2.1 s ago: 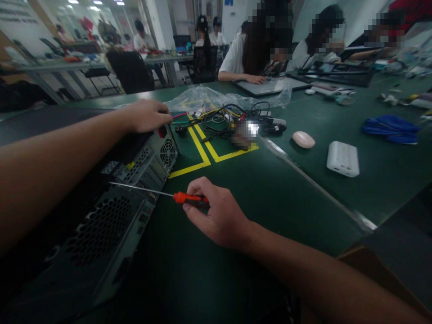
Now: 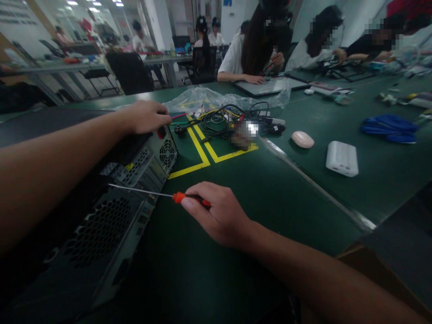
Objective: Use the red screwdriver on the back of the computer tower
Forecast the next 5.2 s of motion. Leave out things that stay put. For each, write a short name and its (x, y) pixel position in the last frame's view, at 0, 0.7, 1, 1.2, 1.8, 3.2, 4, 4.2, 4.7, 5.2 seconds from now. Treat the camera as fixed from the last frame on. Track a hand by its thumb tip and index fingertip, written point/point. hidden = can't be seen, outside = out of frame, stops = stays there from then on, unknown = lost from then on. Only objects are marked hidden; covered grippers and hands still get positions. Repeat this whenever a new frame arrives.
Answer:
right hand: (179, 199)/(183, 205) (183, 208)/(189, 202) (182, 208)/(189, 203) (182, 208)/(189, 202) (182, 207)/(189, 201) (183, 206)/(190, 199) (183, 205)/(189, 199) (183, 206)/(189, 200) (183, 205)/(188, 200) (179, 202)/(185, 198)

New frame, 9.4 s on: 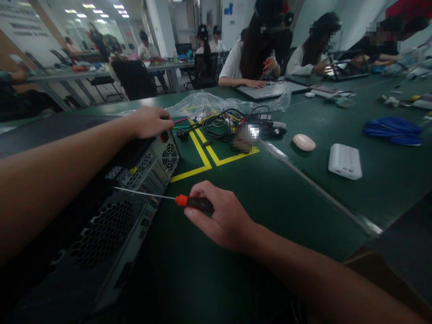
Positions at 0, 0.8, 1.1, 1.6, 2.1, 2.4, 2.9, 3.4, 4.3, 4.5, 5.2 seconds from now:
right hand: (186, 211)/(191, 205) (184, 214)/(190, 204) (185, 212)/(190, 205) (185, 211)/(190, 204) (185, 211)/(191, 204) (185, 204)/(189, 202) (186, 213)/(190, 205) (188, 208)/(192, 199) (189, 212)/(194, 206) (187, 210)/(191, 204) (190, 212)/(195, 197)

